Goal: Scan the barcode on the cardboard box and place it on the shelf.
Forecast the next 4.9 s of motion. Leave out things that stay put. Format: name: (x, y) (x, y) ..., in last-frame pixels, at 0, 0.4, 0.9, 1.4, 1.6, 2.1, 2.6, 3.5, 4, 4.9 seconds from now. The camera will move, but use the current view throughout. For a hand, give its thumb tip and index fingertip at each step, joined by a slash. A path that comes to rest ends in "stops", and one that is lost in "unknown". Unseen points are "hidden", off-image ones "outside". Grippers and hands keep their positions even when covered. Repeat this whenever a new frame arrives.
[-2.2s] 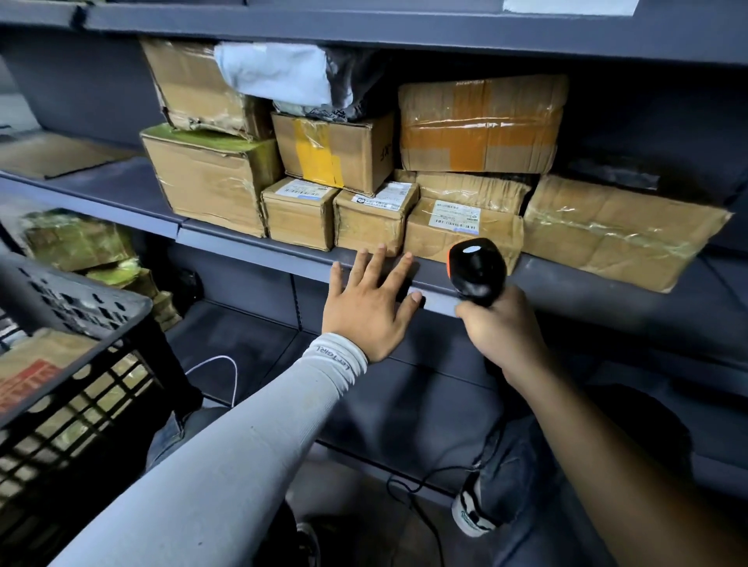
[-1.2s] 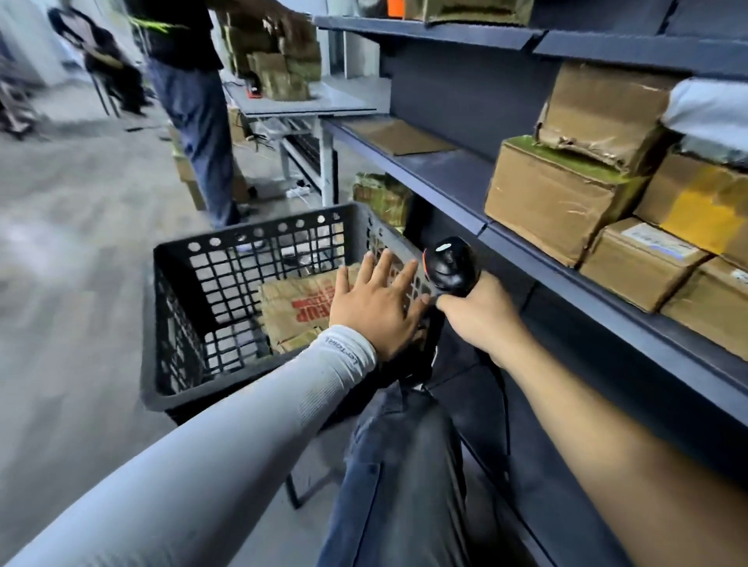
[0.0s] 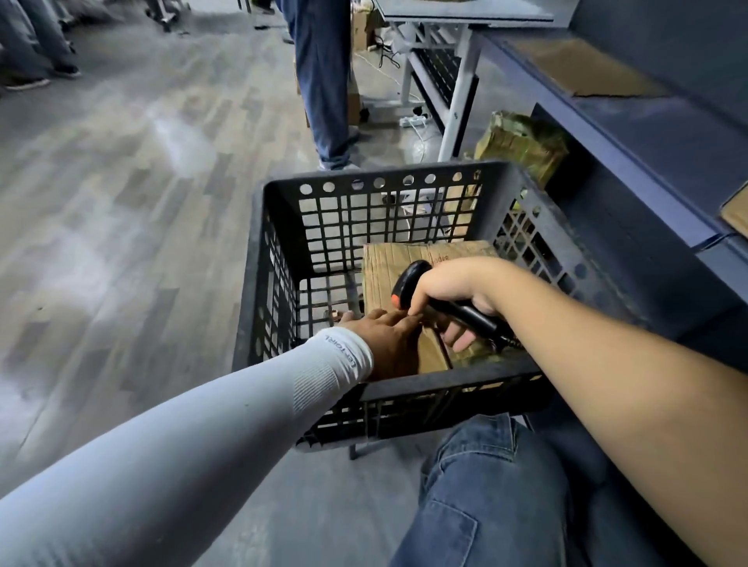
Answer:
black and orange barcode scanner: (438, 302) (441, 291) (449, 283) (467, 270) (476, 263) (500, 258) (556, 240) outside outside outside
small creased cardboard box with red-marked label: (415, 354) (420, 353) (417, 355) (408, 345) (408, 342) (405, 322) (442, 261) outside outside outside
left hand: (401, 367)/(420, 310) (425, 358)/(440, 310) (418, 362)/(446, 338) (393, 349)/(429, 315) (409, 348)/(433, 310) (412, 351)/(435, 298) (418, 221)/(408, 211) (718, 240)/(700, 256) outside outside
right hand: (416, 315)/(430, 328) (415, 309)/(433, 317) (423, 300)/(437, 303) (434, 284)/(445, 284) (440, 281)/(449, 277) (459, 277)/(466, 273) (509, 255)/(512, 260) outside outside outside

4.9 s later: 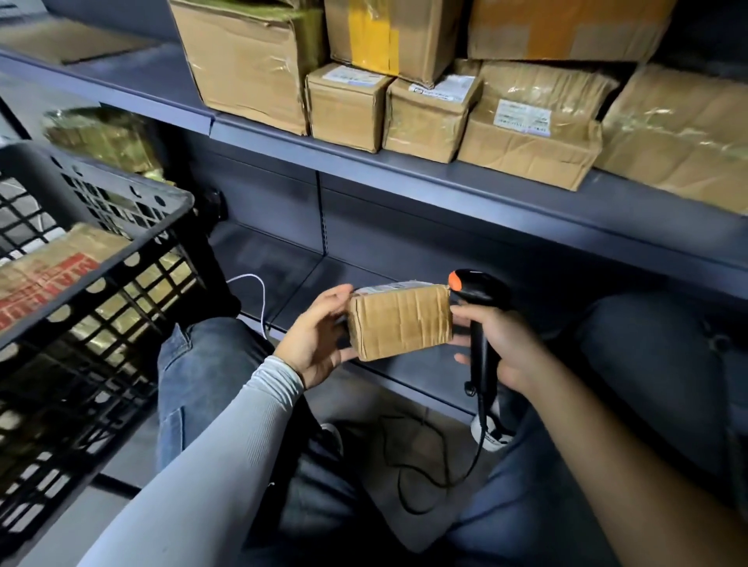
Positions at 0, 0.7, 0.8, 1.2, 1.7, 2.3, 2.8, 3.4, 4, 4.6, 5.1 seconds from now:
black and orange barcode scanner: (483, 313) (481, 310) (479, 309) (479, 311) (458, 329) (434, 343) (434, 342) (438, 326) (456, 215) (594, 77) (601, 82)
small creased cardboard box with red-marked label: (400, 319) (397, 317) (398, 318) (405, 320) (384, 302) (364, 317) (366, 320) (361, 295) (381, 164) (525, 64) (551, 68)
left hand: (353, 301)/(358, 294) (366, 312)/(356, 288) (368, 318)/(358, 303) (366, 306)/(376, 290) (357, 304)/(352, 286) (354, 301)/(333, 279) (355, 306)/(335, 281) (337, 284)/(332, 278) (345, 194)/(329, 169) (496, 124)/(456, 24) (517, 139)/(490, 14)
right hand: (452, 309)/(443, 308) (446, 314)/(448, 310) (443, 308)/(444, 310) (440, 302)/(438, 297) (419, 322)/(420, 320) (400, 350)/(398, 352) (403, 352)/(402, 355) (404, 335)/(413, 332) (410, 229)/(427, 211) (541, 96)/(555, 77) (554, 97)/(566, 76)

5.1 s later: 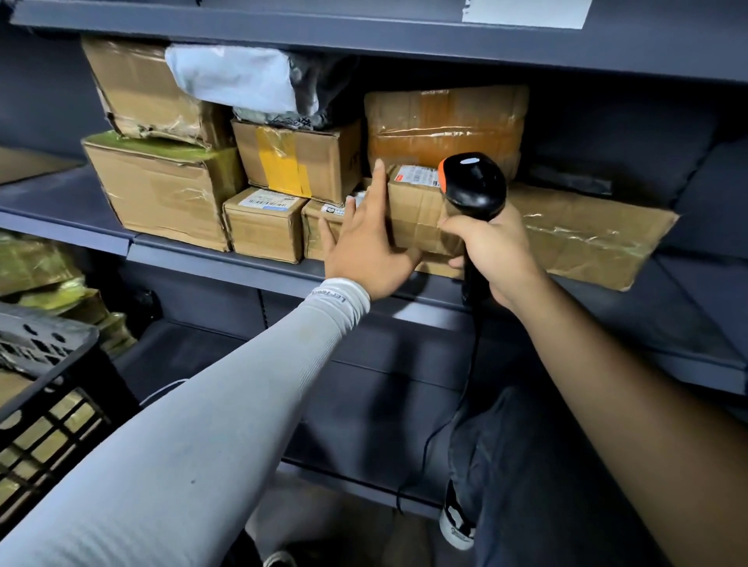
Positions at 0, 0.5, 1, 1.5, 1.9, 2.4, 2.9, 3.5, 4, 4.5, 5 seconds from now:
black and orange barcode scanner: (475, 208) (469, 203) (469, 194) (421, 199) (401, 200) (139, 247) outside outside outside outside outside
left hand: (419, 251)/(376, 158) (432, 235)/(378, 161) (396, 233)/(354, 156) (273, 274)/(232, 213) (272, 276)/(238, 219) (95, 313)/(44, 261) outside outside (4, 501)/(23, 419) outside outside
right hand: (441, 220)/(447, 204) (441, 215)/(443, 206) (438, 217)/(450, 158) (405, 226)/(424, 187) (391, 235)/(415, 168) (146, 278)/(136, 203) outside outside outside outside outside

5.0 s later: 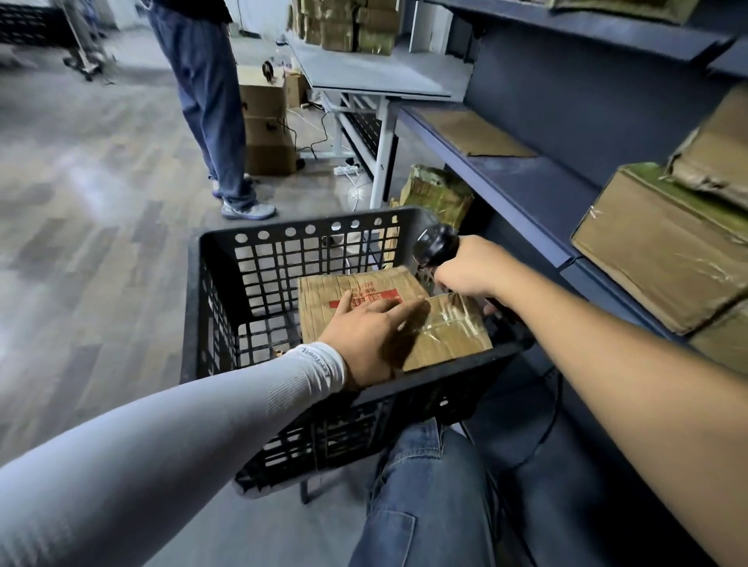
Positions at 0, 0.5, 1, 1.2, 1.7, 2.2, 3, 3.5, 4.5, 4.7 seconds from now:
black and orange barcode scanner: (438, 249) (513, 235) outside outside outside outside outside outside outside outside
clear-taped cardboard box with white label: (438, 331) (464, 284) (641, 353) (703, 424) (683, 553) (653, 557) (641, 544) (610, 537) (596, 541) (604, 533)
left hand: (398, 366)/(422, 291) (411, 330)/(450, 242) (537, 398)/(634, 326) (574, 448)/(685, 394) (567, 516)/(657, 512) (536, 500)/(630, 513) (592, 517)/(580, 458) (573, 522)/(558, 433) (561, 524)/(559, 444) (576, 523)/(554, 439)
right hand: (444, 280)/(447, 283) (491, 261)/(495, 259) (699, 364)/(705, 353) outside outside outside outside outside outside outside

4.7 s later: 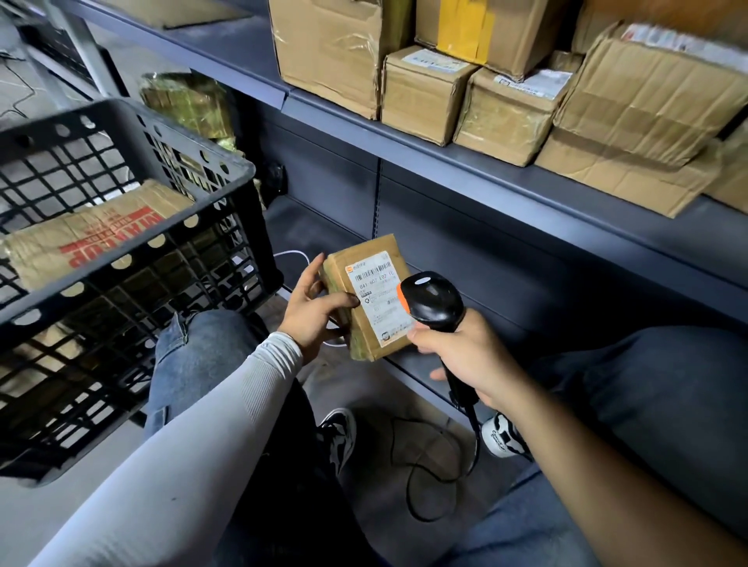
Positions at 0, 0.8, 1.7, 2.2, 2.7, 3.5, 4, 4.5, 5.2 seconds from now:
black and orange barcode scanner: (438, 318) (440, 221) outside outside (692, 127) (650, 101) (588, 128) (371, 116) outside
clear-taped cardboard box with white label: (372, 297) (359, 179) (634, 54) (703, 2) outside outside outside stops
left hand: (356, 304)/(329, 257) (347, 219)/(267, 148) (566, 154)/outside (655, 99)/outside (621, 83)/outside (581, 63)/outside (505, 104)/(516, 21) (321, 123)/(302, 49) (11, 172)/outside
right hand: (410, 332)/(410, 328) (400, 243)/(405, 248) (725, 108)/outside outside (649, 162)/outside (620, 141)/(736, 18) (574, 173)/(667, 55) (355, 145)/(383, 52) (19, 125)/(1, 75)

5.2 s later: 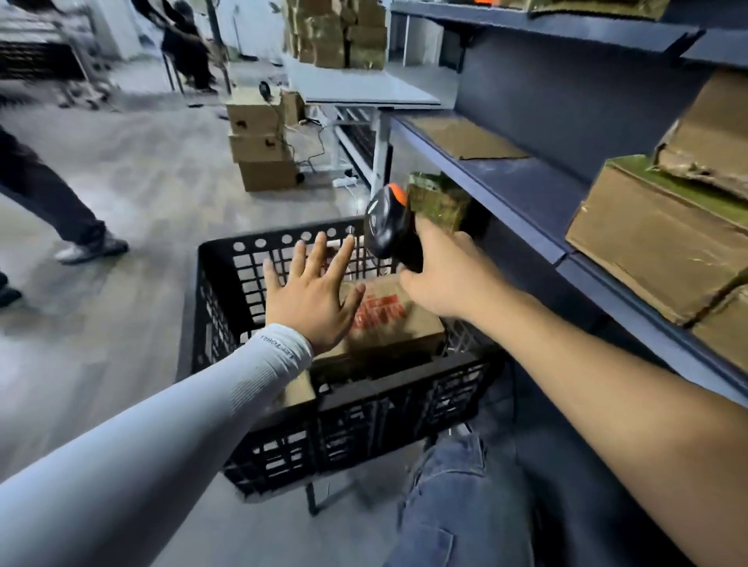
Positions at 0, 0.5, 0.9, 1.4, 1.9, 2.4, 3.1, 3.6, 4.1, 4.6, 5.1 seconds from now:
black and orange barcode scanner: (392, 228) (293, 282) (314, 303) (313, 281) (378, 243) (634, 271) outside outside outside outside outside
small cardboard box with yellow tape: (292, 392) (283, 395) (283, 386) (272, 353) (303, 301) (566, 312) (711, 545) outside outside outside outside
left hand: (364, 281)/(349, 233) (315, 404)/(302, 336) (294, 417)/(299, 348) (276, 383)/(291, 313) (312, 314)/(339, 250) (501, 312)/(575, 236) (644, 531)/(726, 521) outside/(596, 486) outside/(644, 530) (643, 563)/outside outside/(649, 542)
right hand: (398, 266)/(402, 228) (308, 310)/(304, 292) (331, 327)/(326, 303) (334, 308)/(327, 278) (389, 279)/(393, 229) (623, 328)/(648, 277) outside outside outside outside outside

